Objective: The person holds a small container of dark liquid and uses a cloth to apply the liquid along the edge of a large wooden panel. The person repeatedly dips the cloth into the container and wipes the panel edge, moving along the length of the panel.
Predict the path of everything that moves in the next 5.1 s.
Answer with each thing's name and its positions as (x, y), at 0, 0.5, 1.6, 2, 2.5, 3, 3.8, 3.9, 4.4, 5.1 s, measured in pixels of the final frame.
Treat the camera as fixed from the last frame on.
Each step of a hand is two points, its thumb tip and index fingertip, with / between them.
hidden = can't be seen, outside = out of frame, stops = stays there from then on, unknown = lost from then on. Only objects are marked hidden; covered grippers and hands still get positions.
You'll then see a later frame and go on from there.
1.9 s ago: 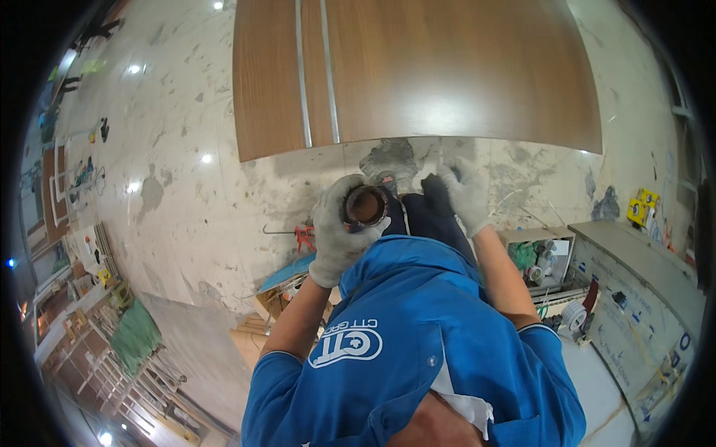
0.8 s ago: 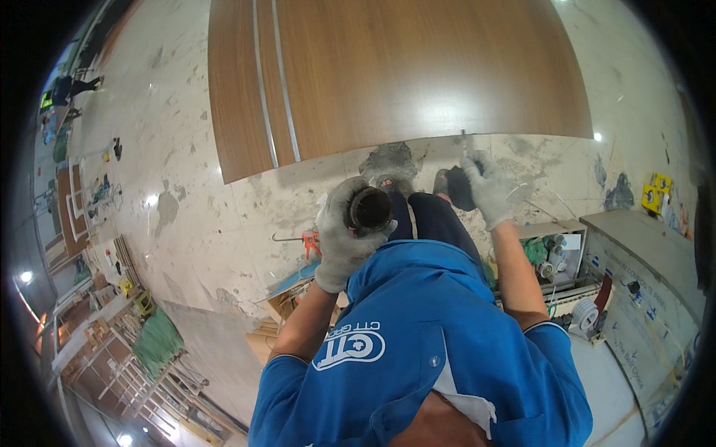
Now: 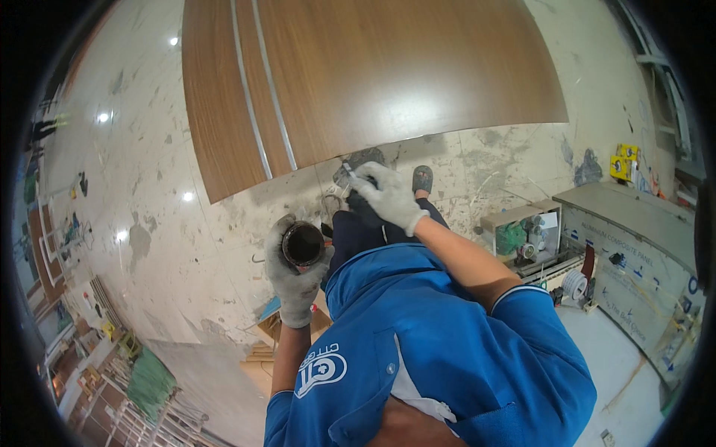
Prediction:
small jar of dark brown liquid: (302, 245) (363, 206) (440, 186) (453, 178) (463, 176) (428, 206) (348, 250) (365, 239) (368, 252) (315, 258)
dark cloth: (362, 203) (462, 184) (520, 166) (532, 162) (548, 157) (498, 107) (457, 114) (537, 123) (323, 174) (393, 200)
thin white applicator swab: (347, 169) (469, 142) hidden hidden hidden hidden hidden hidden hidden (376, 164)
left hand: (332, 251)/(292, 220) (385, 220)/(354, 177) (459, 202)/(430, 154) (469, 196)/(447, 146) (477, 196)/(460, 147) (445, 216)/(419, 176) (382, 254)/(330, 221) (392, 245)/(346, 208) (397, 258)/(349, 224) (347, 262)/(297, 232)
right hand: (354, 182)/(357, 178) (467, 158)/(467, 156) (521, 144)/(518, 143) (537, 143)/(534, 142) (558, 137)/(557, 138) (497, 82)/(498, 79) (454, 91)/(454, 84) (538, 94)/(540, 90) (322, 154)/(315, 148) (386, 180)/(389, 175)

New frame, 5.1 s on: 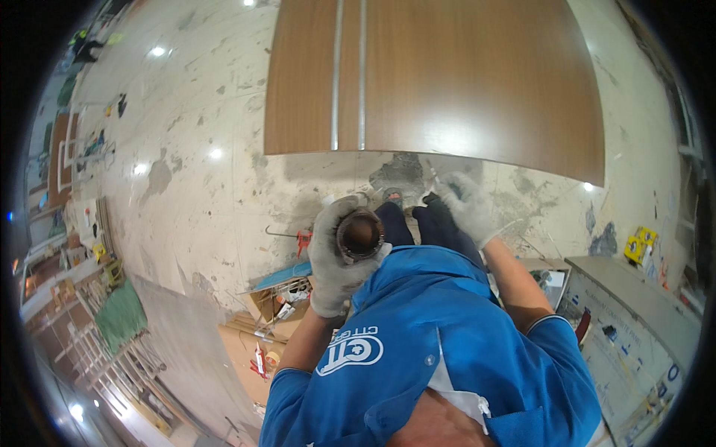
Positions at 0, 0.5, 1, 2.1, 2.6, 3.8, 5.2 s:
small jar of dark brown liquid: (359, 235) (356, 225) (348, 225) (351, 218) (354, 248) (562, 239) (496, 247)
dark cloth: (437, 208) (418, 204) (393, 200) (510, 177) hidden (594, 176) (545, 153)
thin white applicator swab: (432, 170) (420, 172) (388, 159) (528, 145) hidden (608, 149) (537, 127)
left hand: (386, 248)/(350, 204) (381, 241)/(350, 196) (371, 240)/(340, 194) (374, 233)/(345, 189) (382, 263)/(341, 210) (563, 258)/(568, 214) (512, 259)/(485, 227)
right hand: (437, 187)/(440, 184) (421, 183)/(424, 180) (391, 177)/(393, 175) (513, 156)/(513, 155) (294, 227)/(294, 222) (601, 163)/(598, 160) (543, 132)/(542, 126)

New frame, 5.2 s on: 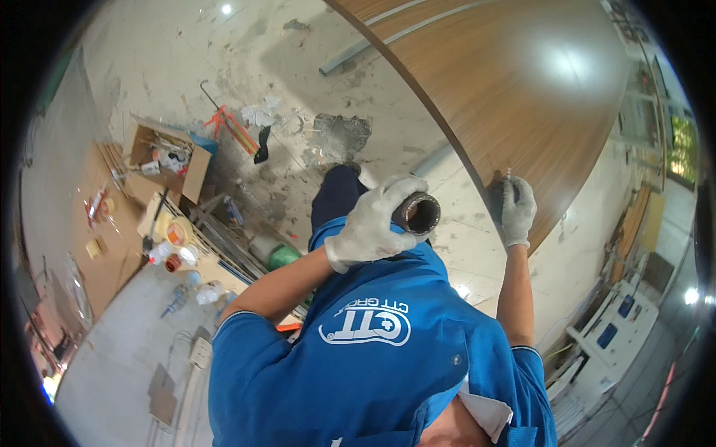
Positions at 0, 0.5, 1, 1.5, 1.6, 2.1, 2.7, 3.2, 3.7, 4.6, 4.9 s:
small jar of dark brown liquid: (417, 213) (419, 222) (450, 236) (449, 235) (447, 234) (425, 228) (406, 217) (400, 214) (402, 214) (435, 239) (440, 244)
dark cloth: (497, 198) (512, 163) (513, 177) (510, 176) (507, 172) (486, 127) (471, 101) (465, 89) (465, 89) (517, 189) (518, 199)
thin white applicator swab: (508, 175) (491, 138) (491, 161) (488, 165) (483, 161) (459, 116) (441, 90) (435, 79) (434, 78) (492, 180) (497, 191)
left hand: (422, 238)/(423, 184) (429, 239)/(413, 197) (457, 248)/(443, 213) (459, 249)/(442, 212) (457, 248)/(439, 211) (440, 240)/(416, 204) (423, 232)/(395, 191) (418, 230)/(389, 189) (417, 229)/(390, 189) (448, 250)/(431, 219) (453, 255)/(436, 225)
right hand: (510, 182)/(513, 179) (507, 143)/(505, 137) (506, 161)/(503, 155) (500, 159)/(499, 156) (498, 156)/(496, 153) (471, 108)/(469, 105) (453, 81)/(452, 79) (447, 70)/(447, 68) (447, 71)/(446, 69) (505, 172)/(506, 172) (509, 184)/(509, 183)

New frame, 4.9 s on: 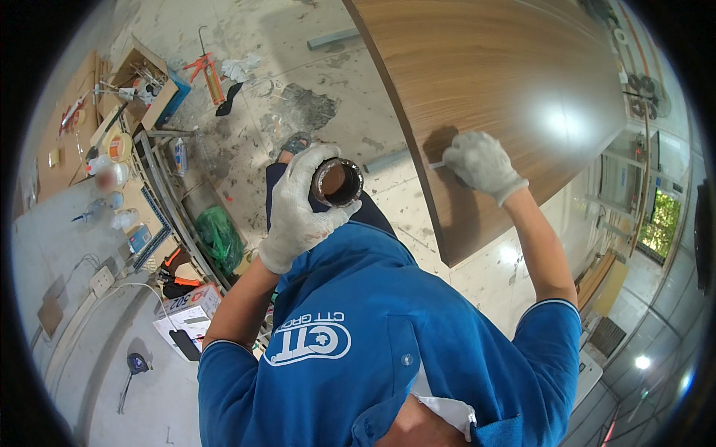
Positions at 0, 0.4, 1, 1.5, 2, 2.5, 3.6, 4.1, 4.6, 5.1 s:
small jar of dark brown liquid: (337, 182) (346, 192) (351, 188) (293, 139) (314, 121) (368, 241) (375, 304) (393, 311) (410, 308) (411, 307)
dark cloth: (462, 180) (467, 207) (450, 216) (351, 9) (408, 132) (477, 245) (477, 251) (437, 293) (443, 284) (439, 279)
thin white applicator swab: (436, 165) (442, 190) (448, 187) outside (403, 100) (481, 213) (489, 220) (433, 272) (438, 256) (435, 253)
left hand: (354, 206)/(335, 154) (359, 214)/(347, 163) (364, 209)/(352, 158) (318, 163)/(290, 107) (336, 143)/(312, 93) (388, 254)/(361, 217) (394, 313)/(372, 283) (408, 316)/(391, 293) (422, 314)/(410, 291) (420, 313)/(411, 290)
right hand: (453, 160)/(454, 160) (459, 190)/(461, 190) (460, 194)/(462, 191) outside (410, 111)/(411, 108) (483, 226)/(484, 223) (486, 234)/(486, 231) (437, 277)/(437, 273) (443, 266)/(444, 261) (446, 261)/(444, 257)

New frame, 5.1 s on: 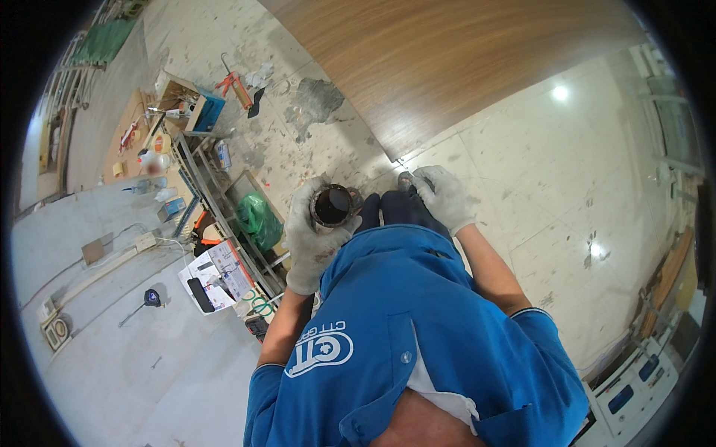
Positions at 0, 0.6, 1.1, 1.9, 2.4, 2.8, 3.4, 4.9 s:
small jar of dark brown liquid: (332, 206) (331, 208) (332, 206) (334, 201) (335, 197) (335, 196) (336, 198) (385, 171)
dark cloth: (420, 203) (427, 200) (426, 198) (434, 192) (422, 200) (418, 203) (446, 186) hidden
thin white applicator swab: (405, 169) (415, 161) (413, 161) (426, 152) (407, 166) (403, 171) (441, 144) (397, 164)
left hand: (356, 221)/(323, 181) (355, 223)/(325, 185) (356, 220)/(326, 182) (360, 216)/(330, 178) (359, 212)/(331, 174) (359, 212)/(332, 173) (358, 213)/(332, 174) (396, 186)/(380, 147)
right hand: (421, 178)/(421, 174) (425, 176)/(426, 172) (427, 174)/(429, 171) (432, 170)/(435, 169) (417, 181)/(419, 178) (416, 186)/(418, 182) (448, 163)/(449, 161) (424, 171)/(424, 164)

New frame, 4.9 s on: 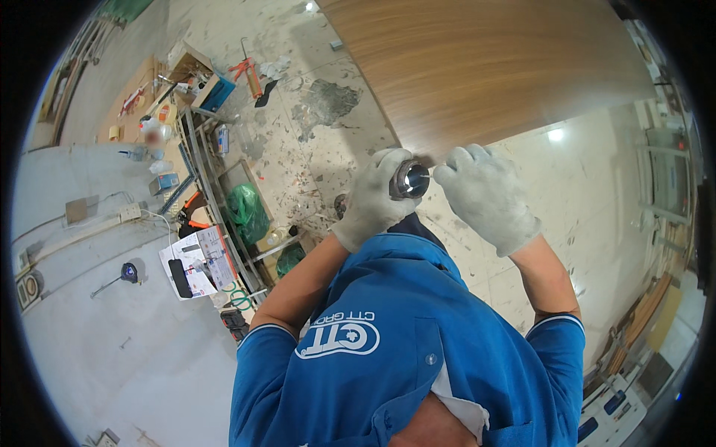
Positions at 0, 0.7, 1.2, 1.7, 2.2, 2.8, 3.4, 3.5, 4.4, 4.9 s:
small jar of dark brown liquid: (409, 180) (412, 177) (402, 180) (363, 176) (362, 180) (363, 179) (367, 177) (367, 177) (374, 176) (380, 175)
dark cloth: hidden (460, 218) (472, 225) (436, 224) (430, 221) (429, 220) (437, 217) (437, 215) (461, 205) (453, 208)
thin white applicator swab: (426, 175) (433, 183) (462, 180) (425, 185) (419, 182) (417, 181) (429, 176) (430, 175) (460, 162) (444, 166)
left hand: (416, 196)/(410, 157) (422, 198)/(411, 152) (414, 198)/(400, 157) (380, 193)/(359, 155) (379, 197)/(357, 160) (382, 195)/(358, 157) (386, 195)/(364, 157) (387, 196)/(365, 157) (391, 195)/(372, 156) (395, 194)/(377, 155)
right hand: (450, 186)/(450, 179) (454, 189)/(457, 186) (470, 199)/(469, 196) (435, 200)/(435, 197) (428, 197)/(429, 194) (429, 196)/(429, 195) (444, 190)/(444, 188) (443, 190)/(443, 188) (464, 179)/(464, 176) (455, 185)/(454, 180)

